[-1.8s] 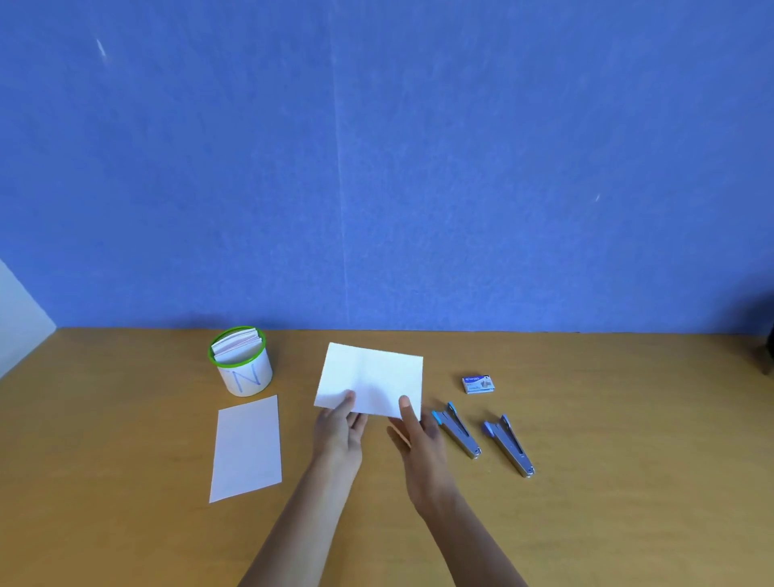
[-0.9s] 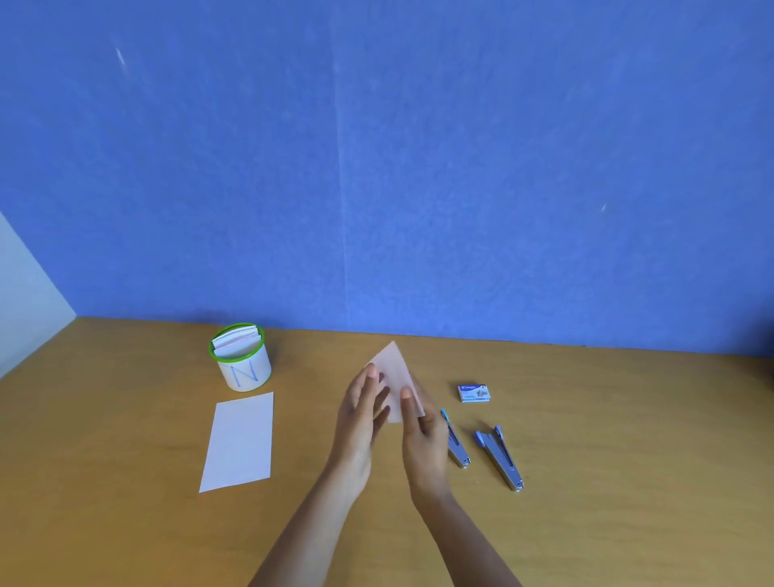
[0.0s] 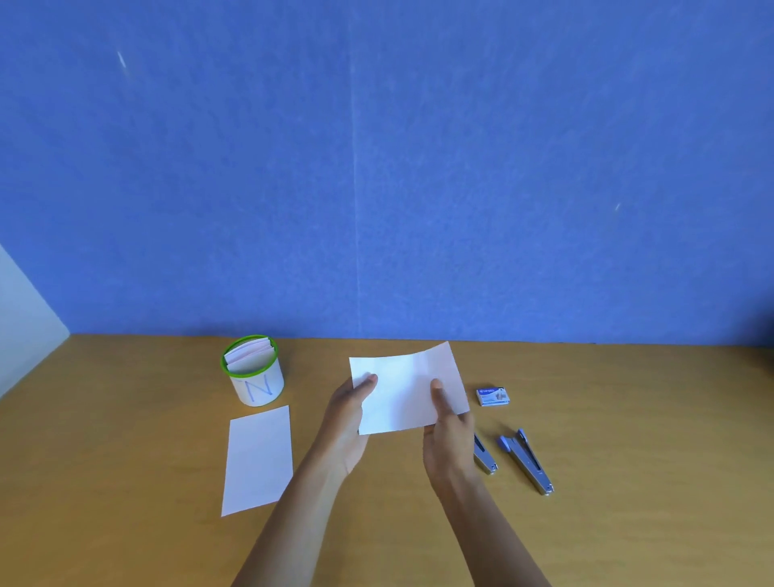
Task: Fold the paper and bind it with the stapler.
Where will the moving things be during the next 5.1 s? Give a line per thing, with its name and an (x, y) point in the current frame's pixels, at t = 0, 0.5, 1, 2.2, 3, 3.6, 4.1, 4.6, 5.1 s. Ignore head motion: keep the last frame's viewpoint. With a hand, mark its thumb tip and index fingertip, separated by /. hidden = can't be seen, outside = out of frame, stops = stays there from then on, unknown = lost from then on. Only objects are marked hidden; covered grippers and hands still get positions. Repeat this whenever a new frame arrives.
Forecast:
white paper sheet: (408, 389) (385, 382) (386, 379) (395, 392) (395, 391) (398, 402) (390, 411) (387, 399) (373, 391)
left hand: (378, 373)/(386, 369) (367, 358)/(398, 365) (377, 359)/(388, 364) (374, 363)/(377, 362) (376, 362)/(373, 360) (386, 363)/(382, 347) (390, 364)/(395, 364) (379, 349)/(383, 348) (389, 341)/(392, 341)
right hand: (433, 382)/(427, 371) (369, 403)/(392, 354) (391, 388)/(395, 352) (415, 372)/(403, 368) (419, 371)/(412, 367) (422, 371)/(417, 370) (395, 374)/(392, 376) (405, 379)/(403, 388) (389, 371)/(390, 357)

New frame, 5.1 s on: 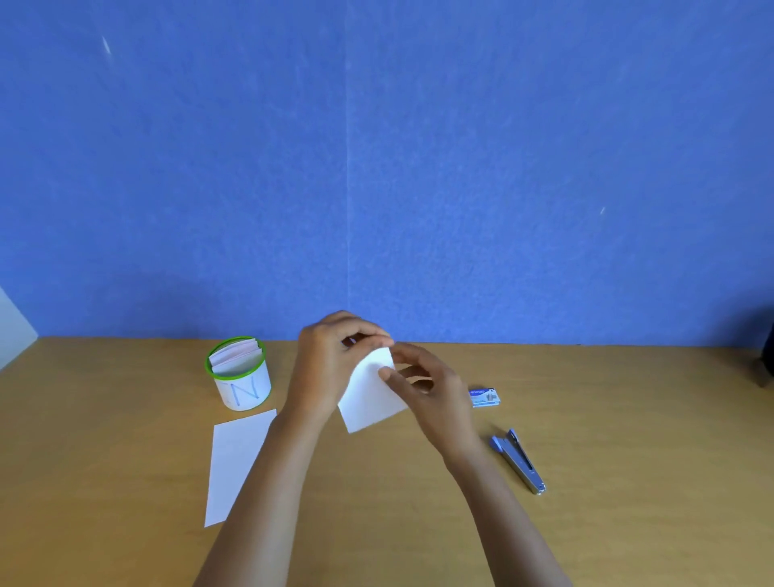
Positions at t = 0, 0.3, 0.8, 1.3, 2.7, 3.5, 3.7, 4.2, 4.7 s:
white paper sheet: (369, 390) (384, 373) (380, 387) (406, 359) (377, 349) (375, 351) (375, 347) (400, 358) (404, 358)
metal stapler with turquoise tips: (471, 448) (471, 448) hidden hidden (455, 431) (398, 422) (391, 405) (409, 391) (410, 390)
left hand: (384, 338)/(388, 338) (359, 329)/(359, 315) (377, 342)/(383, 337) (381, 364)/(378, 355) (349, 354)/(353, 347) (347, 354)/(348, 346) (349, 356)/(350, 348) (372, 362)/(375, 345) (379, 363)/(387, 351)
right hand: (384, 368)/(385, 354) (403, 362)/(398, 359) (395, 363)/(392, 353) (435, 350)/(433, 347) (445, 418)/(461, 395) (395, 420)/(382, 413) (388, 401)/(374, 391) (409, 366)/(387, 378) (410, 363)/(389, 365)

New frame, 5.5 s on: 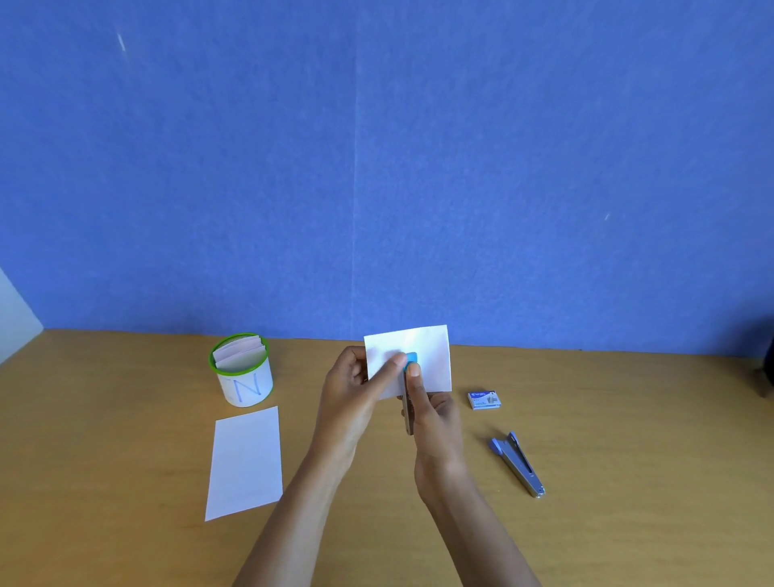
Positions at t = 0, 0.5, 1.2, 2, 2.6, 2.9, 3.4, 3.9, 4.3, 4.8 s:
white paper sheet: (408, 357) (404, 354) (395, 356) (382, 354) (382, 351) (386, 350) (385, 352) (377, 323) (372, 341) (255, 323)
metal stapler with turquoise tips: (410, 392) (406, 387) (408, 385) (448, 386) (463, 413) (468, 442) (465, 447) (475, 453) stops
left hand: (402, 357)/(391, 355) (401, 361)/(369, 342) (373, 350)/(377, 343) (372, 349)/(363, 334) (348, 375)/(372, 360) (347, 370)/(374, 357) (352, 365)/(373, 335) (361, 345)/(373, 347) (355, 350)/(357, 362) (229, 320)/(227, 330)
right hand: (407, 363)/(402, 385) (401, 366)/(382, 381) (417, 357)/(392, 380) (417, 363)/(422, 369) (458, 409)/(454, 416) (471, 445)/(475, 418) (468, 451)/(479, 422) (409, 373)/(444, 331) (406, 349)/(416, 334) (397, 459)/(398, 432)

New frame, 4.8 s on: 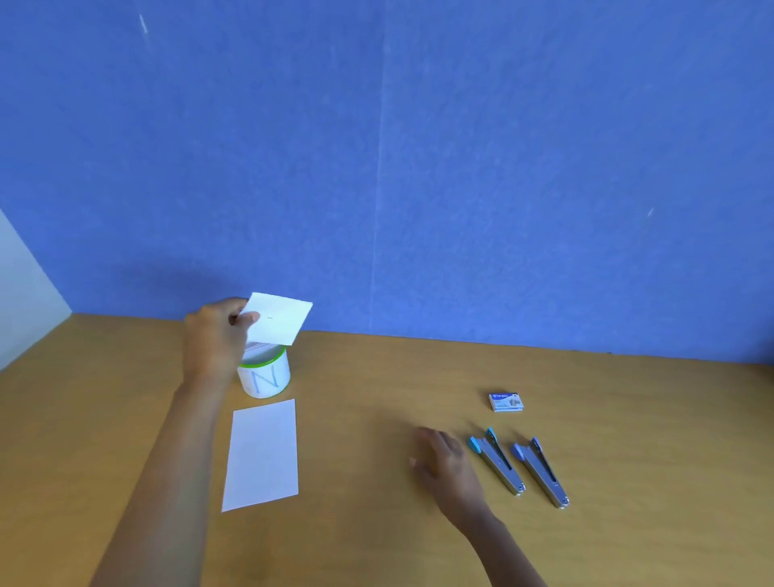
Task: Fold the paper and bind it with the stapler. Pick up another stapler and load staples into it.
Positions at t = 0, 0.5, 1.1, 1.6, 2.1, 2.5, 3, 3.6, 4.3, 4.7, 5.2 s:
white paper sheet: (275, 320) (252, 336) (259, 334) (271, 336) (257, 344) stops
metal stapler with violet-blue tips: (542, 473) (542, 473) (542, 473) (542, 473) (542, 473) (542, 473) (535, 464) (427, 423) (428, 407) (422, 394) (456, 403)
left hand: (248, 313)/(246, 322) (224, 331)/(233, 328) (233, 323)/(240, 324) (256, 343)/(266, 331) (268, 357)/(272, 339) (309, 427)/(318, 411) (333, 449)/(341, 435) (414, 408)/(418, 402) (425, 414)/(434, 403) (417, 397)/(421, 382) (422, 445)/(420, 421)
right hand: (415, 460)/(416, 432) (412, 467)/(411, 445) (412, 467)/(411, 443) (412, 466)/(410, 443) (413, 466)/(411, 442) (482, 450)/(477, 428) (538, 481)/(541, 451) (416, 430)/(427, 395) (437, 396)/(421, 388) (429, 380)/(409, 380) (496, 364)/(488, 357)

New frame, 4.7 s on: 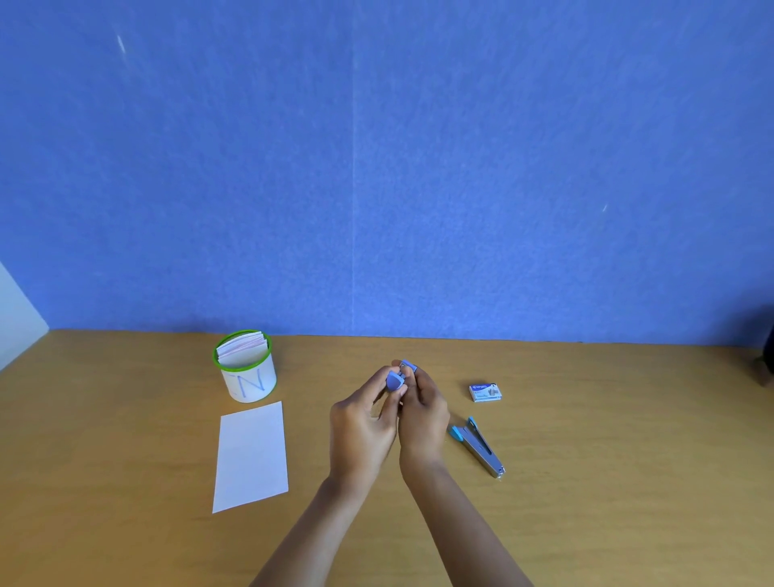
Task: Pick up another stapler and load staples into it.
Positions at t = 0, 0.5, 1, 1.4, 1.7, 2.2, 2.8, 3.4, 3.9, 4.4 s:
metal stapler with violet-blue tips: (402, 382) (433, 388) (391, 435) (388, 435) (387, 433) (386, 441) (384, 439) (388, 412) (387, 416) (380, 418)
left hand: (397, 386)/(400, 371) (403, 430)/(401, 406) (393, 394)/(419, 404) (392, 395)/(406, 401) (391, 394)/(408, 404) (386, 398)/(397, 406) (389, 400)/(400, 410) (397, 405)/(401, 411) (390, 403)/(382, 417) (380, 403)/(376, 415)
right hand: (408, 370)/(390, 372) (470, 352)/(462, 346) (422, 360)/(410, 359) (402, 377)/(394, 365) (401, 375)/(394, 364) (388, 390)/(382, 381) (394, 398)/(393, 395) (392, 414)/(377, 412) (375, 425)/(365, 418) (377, 431)/(367, 422)

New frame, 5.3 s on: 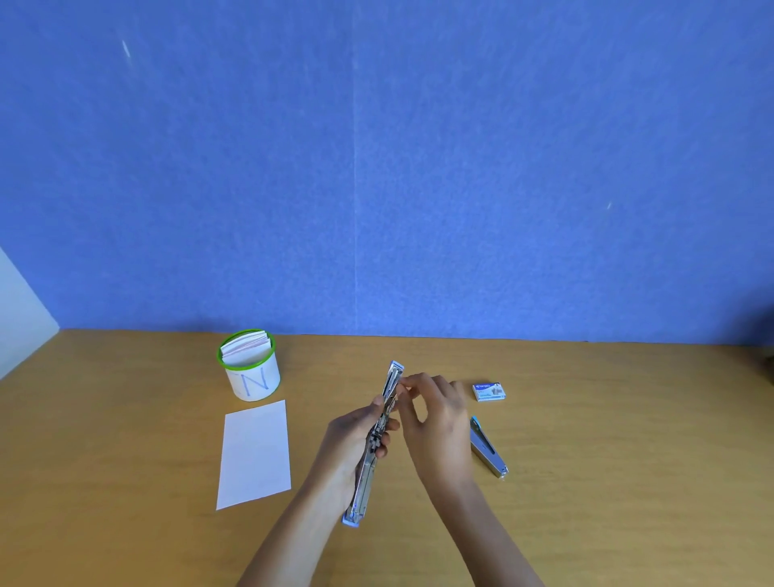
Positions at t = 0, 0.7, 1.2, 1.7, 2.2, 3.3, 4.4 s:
left hand: (384, 397)/(401, 412) (381, 403)/(385, 439) (382, 430)/(382, 415) (379, 439)/(383, 429) (385, 429)/(388, 421) (242, 357)/(251, 350) (327, 401)/(327, 402)
right hand: (404, 390)/(400, 387) (393, 433)/(393, 405) (432, 419)/(420, 399) (419, 410)/(415, 404) (410, 414)/(408, 405) (430, 460)/(424, 437) (474, 395)/(487, 376)

